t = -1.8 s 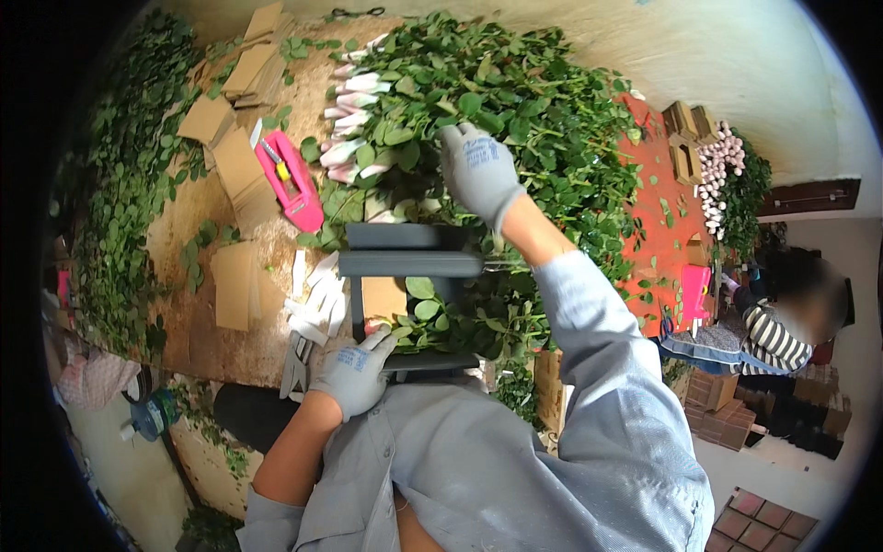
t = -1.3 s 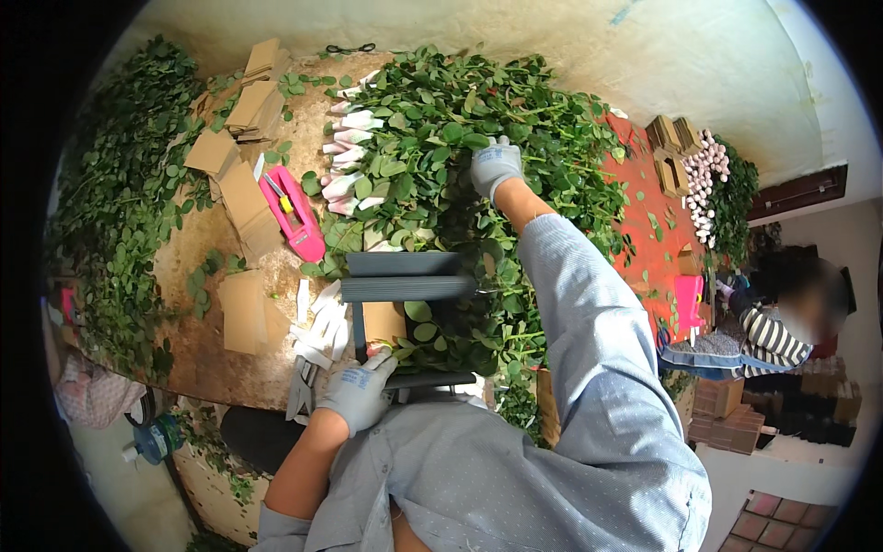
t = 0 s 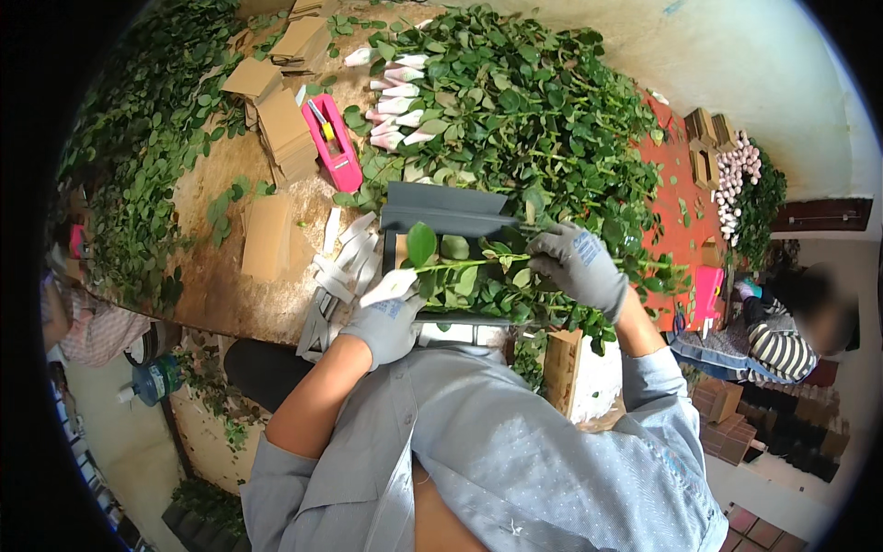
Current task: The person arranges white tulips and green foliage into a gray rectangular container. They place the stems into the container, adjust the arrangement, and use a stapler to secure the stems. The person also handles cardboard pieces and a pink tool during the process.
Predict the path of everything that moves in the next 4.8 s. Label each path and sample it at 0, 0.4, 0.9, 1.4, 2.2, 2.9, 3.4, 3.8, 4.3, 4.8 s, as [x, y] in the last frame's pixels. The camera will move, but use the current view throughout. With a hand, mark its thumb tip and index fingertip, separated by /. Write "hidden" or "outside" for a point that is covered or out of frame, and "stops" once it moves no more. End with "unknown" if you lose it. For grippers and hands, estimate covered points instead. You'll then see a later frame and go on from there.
long-stemmed pale pink rose: [521, 258] [509, 253] [495, 272] [500, 277] [503, 278] [504, 275] [504, 275] hidden hidden hidden
long-stemmed pale pink rose: hidden hidden hidden hidden hidden hidden [510, 145] [495, 186] [534, 237] [504, 258]
long-stemmed pale pink rose: hidden hidden hidden hidden hidden hidden hidden [499, 192] [515, 201] [504, 177]
left hand: [415, 329]/[421, 299] [415, 327]/[420, 296] [422, 331]/[419, 293] [382, 270]/[374, 263] [408, 333]/[415, 289] [401, 336]/[413, 294] [403, 335]/[413, 293] [406, 332]/[413, 291] stops
right hand: [534, 265]/[536, 252] [494, 272]/[492, 262] [434, 274]/[429, 263] [435, 269]/[428, 257] [430, 277]/[424, 265] [491, 121]/[492, 109] [498, 126]/[497, 118] [487, 181]/[483, 171] [540, 249]/[537, 229] [496, 272]/[495, 256]

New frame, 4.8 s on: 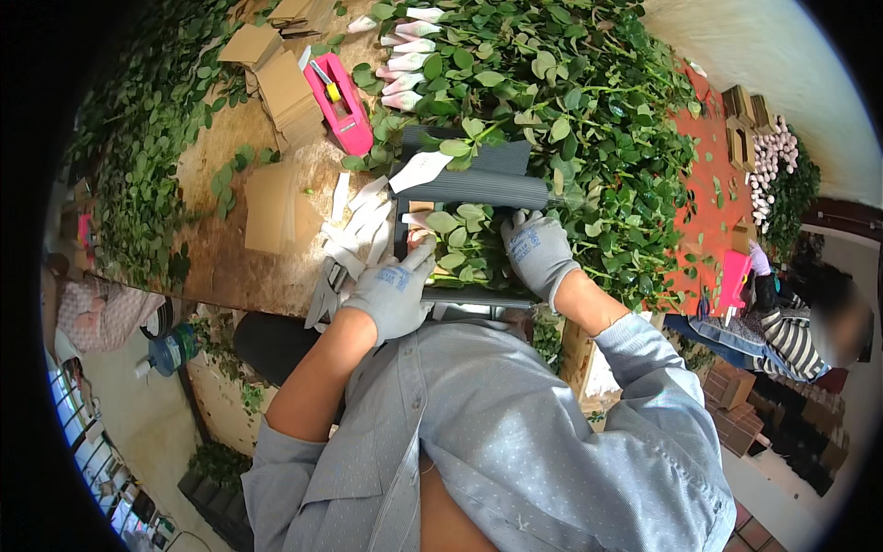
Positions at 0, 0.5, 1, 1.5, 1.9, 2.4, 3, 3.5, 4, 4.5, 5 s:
long-stemmed pale pink rose: [531, 139] [531, 139] [531, 139] [531, 139] [531, 139] [531, 139] [531, 139] [523, 135] [515, 128] [518, 126] [574, 121]
left hand: [420, 303]/[426, 260] [423, 306]/[426, 260] [432, 311]/[426, 263] [419, 233]/[415, 212] [403, 228]/[400, 222] [394, 261]/[392, 242] [421, 269]/[432, 251] stops
right hand: [518, 244]/[517, 226] [462, 227]/[457, 202] [454, 227]/[446, 209] [455, 226]/[445, 209] [455, 224]/[447, 210] [450, 226]/[442, 209] [455, 230]/[444, 201] [465, 143]/[458, 125] [471, 126]/[463, 109] [471, 117]/[467, 109] [539, 108]/[531, 76]

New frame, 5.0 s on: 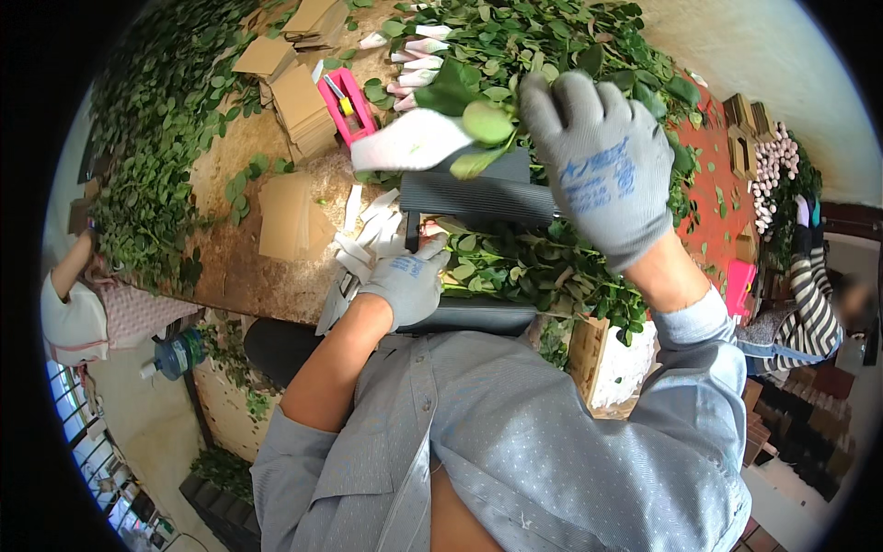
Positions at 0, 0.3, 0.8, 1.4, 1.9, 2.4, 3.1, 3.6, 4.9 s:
long-stemmed pale pink rose: [579, 135] [557, 170] [620, 148] [541, 239] [534, 228] stops
left hand: [435, 278]/[442, 258] [433, 280]/[440, 258] [435, 280]/[443, 258] [436, 280]/[442, 257] [436, 281]/[438, 263] [436, 280]/[442, 256] [436, 281]/[442, 255] [414, 247]/[411, 230] [440, 241]/[431, 232]
right hand: [546, 123]/[539, 93] [508, 149]/[533, 145] [600, 136]/[599, 132] [501, 243]/[501, 230] [460, 237]/[461, 221] [463, 231]/[459, 210] [461, 235]/[448, 207] stops

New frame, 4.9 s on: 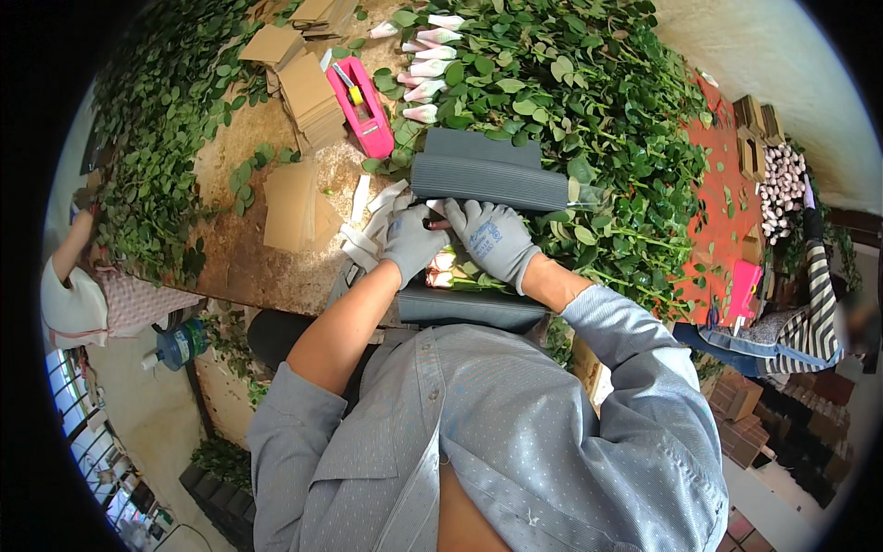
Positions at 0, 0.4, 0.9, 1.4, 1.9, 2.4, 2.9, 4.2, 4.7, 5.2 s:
left hand: [448, 234]/[438, 225] [453, 252]/[442, 247] [440, 225]/[434, 221] [431, 219]/[426, 205] [425, 219]/[420, 218] [411, 220]/[411, 217] [315, 230]/[310, 233] [441, 316]/[445, 285] [445, 323]/[449, 286] [435, 309]/[440, 272]
right hand: [465, 227]/[455, 201] [468, 228]/[460, 206] [473, 232]/[472, 217] [473, 228]/[473, 214] [473, 229]/[474, 212] [472, 226]/[473, 213] [476, 225]/[477, 215] [454, 265]/[456, 253] [451, 262]/[455, 251] [535, 160]/[562, 162]

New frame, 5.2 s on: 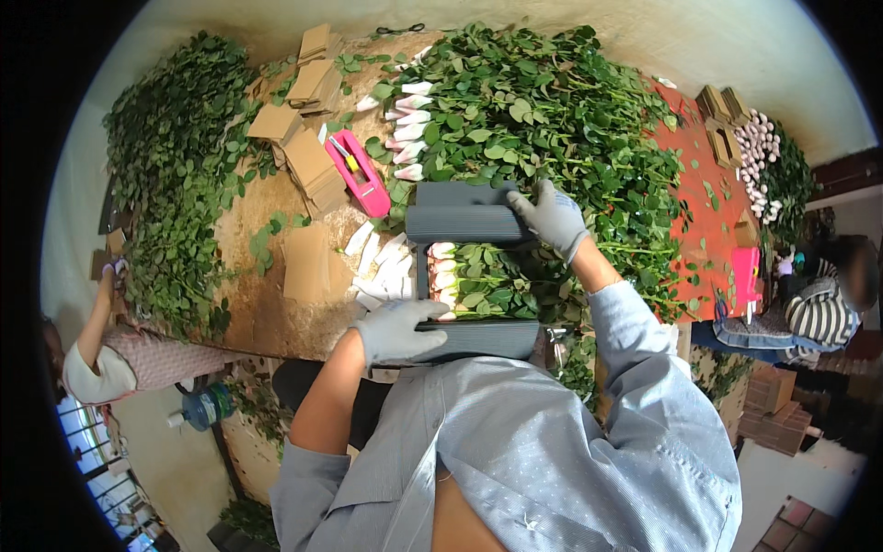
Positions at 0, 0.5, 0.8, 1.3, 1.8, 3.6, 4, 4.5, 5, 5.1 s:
dark gray corrugated sheet: [466, 195] [465, 174] [466, 278] [472, 284] [474, 283] [469, 277] [467, 282] [464, 283] [454, 274] [454, 274]
bunch of white bud sleeves: [381, 268] [381, 268] [381, 268] [381, 268] [382, 272] [381, 305] [245, 373] hidden hidden hidden
left hand: [441, 337]/[444, 307] [410, 241]/[408, 211] [406, 328]/[417, 296] [372, 314]/[373, 294] [401, 310]/[410, 295] [376, 314]/[375, 298] [256, 374]/[243, 366] [276, 351]/[272, 345] [434, 331]/[434, 323] [433, 330]/[434, 323]
right hand: [511, 197]/[538, 195] [579, 178]/[553, 169] [475, 253]/[471, 262] [451, 310]/[452, 292] [452, 312]/[450, 294] [449, 314]/[450, 292] [449, 314]/[449, 292] [446, 313]/[446, 294] [439, 305]/[438, 293] [440, 301]/[437, 291]

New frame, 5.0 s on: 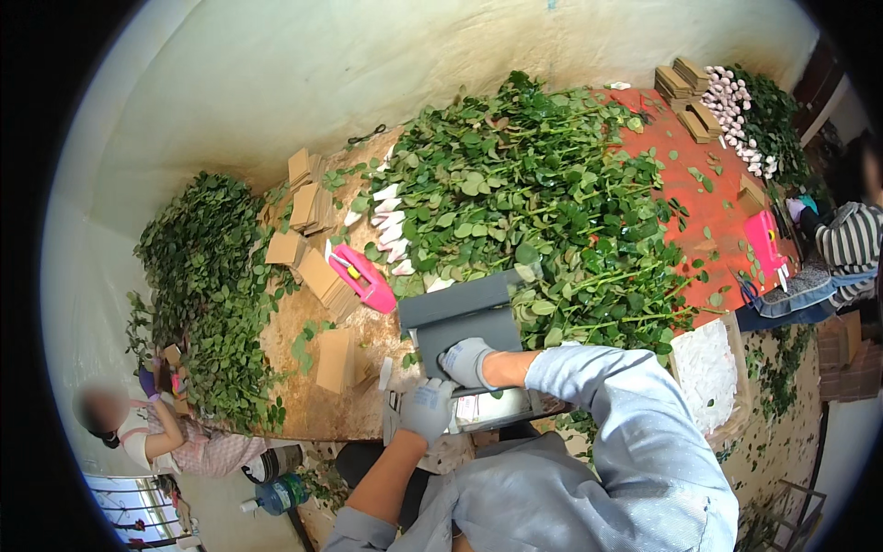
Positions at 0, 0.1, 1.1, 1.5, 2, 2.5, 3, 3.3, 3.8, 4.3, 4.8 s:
dark gray corrugated sheet: [469, 345] [470, 344] [468, 322] [471, 317] [459, 339] [477, 348] [457, 355] [456, 353] [460, 352] [469, 337] [469, 337]
brown cardboard piece: [334, 360] [334, 360] [334, 360] [334, 360] [334, 360] [334, 360] [341, 350] [332, 352] [311, 352] [457, 352] [449, 345]
left hand: [449, 400]/[449, 393] [449, 399]/[450, 393] [466, 355]/[460, 357] [461, 355]/[461, 354] [441, 386]/[442, 384] [476, 392]/[466, 375] [367, 371]/[330, 352] [356, 369]/[311, 350] [345, 361]/[315, 345] [454, 362]/[437, 367] [464, 403]/[467, 384]
right hand: [454, 376]/[452, 365] [454, 373]/[451, 364] [460, 345]/[455, 335] [457, 344]/[453, 334] [438, 363]/[441, 358] [463, 362]/[461, 349] [468, 380]/[477, 362] [469, 379]/[478, 362] [462, 381]/[467, 362] [471, 368]/[484, 365] [468, 356]/[475, 344]

